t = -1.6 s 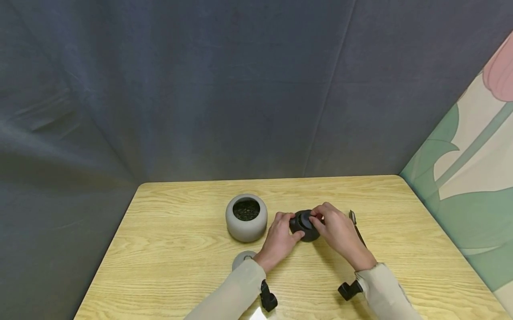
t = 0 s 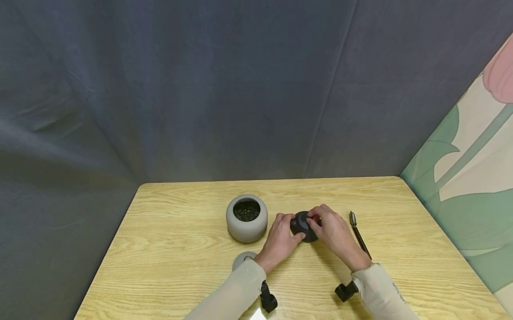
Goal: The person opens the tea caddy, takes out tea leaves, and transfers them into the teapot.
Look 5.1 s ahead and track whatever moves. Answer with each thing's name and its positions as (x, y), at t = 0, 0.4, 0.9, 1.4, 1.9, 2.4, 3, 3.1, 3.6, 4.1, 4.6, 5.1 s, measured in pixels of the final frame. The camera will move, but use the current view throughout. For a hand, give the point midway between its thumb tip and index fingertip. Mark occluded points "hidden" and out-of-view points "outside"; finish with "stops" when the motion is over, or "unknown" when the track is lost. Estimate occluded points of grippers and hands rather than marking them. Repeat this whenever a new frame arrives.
left hand: (306, 225) (304, 225) (303, 229) (301, 237) (289, 243) (278, 245) (260, 245) (257, 244) (243, 235) (240, 227) (242, 217) (245, 214)
right hand: (314, 219) (316, 220) (315, 222) (315, 226) (314, 231) (310, 233) (301, 239) (299, 240) (288, 247) (276, 256) (264, 265) (258, 268)

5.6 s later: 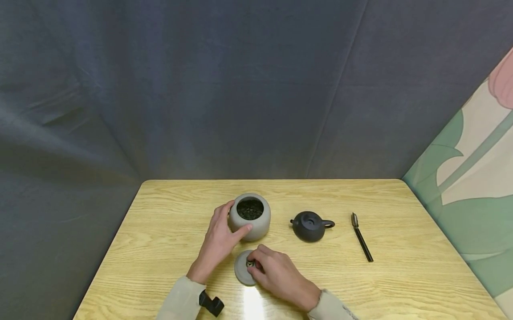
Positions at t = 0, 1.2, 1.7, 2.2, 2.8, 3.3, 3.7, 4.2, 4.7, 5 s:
gray tea caddy lid with ring pull: (250, 268) (250, 268) (250, 267) (249, 267) (250, 268) (250, 268) (250, 268) (250, 268) (256, 262) (261, 254)
right hand: (253, 266) (253, 264) (255, 265) (255, 262) (254, 262) (256, 264) (256, 265) (256, 264) (263, 259) (268, 252)

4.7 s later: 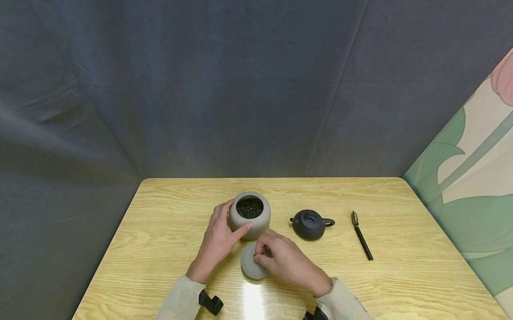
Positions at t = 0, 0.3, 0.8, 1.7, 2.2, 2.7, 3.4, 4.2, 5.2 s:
gray tea caddy lid with ring pull: (256, 261) (261, 253) (268, 236) (256, 206) (252, 205) stops
right hand: (263, 258) (268, 251) (275, 233) (263, 202) (258, 198) (255, 198) (254, 198) (249, 206) (251, 209)

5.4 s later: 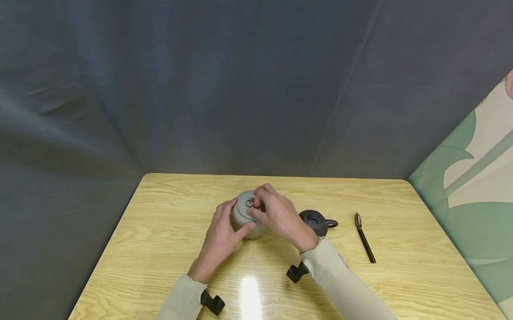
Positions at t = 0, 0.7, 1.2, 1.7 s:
right hand: (257, 210) (269, 218) (281, 232) unknown

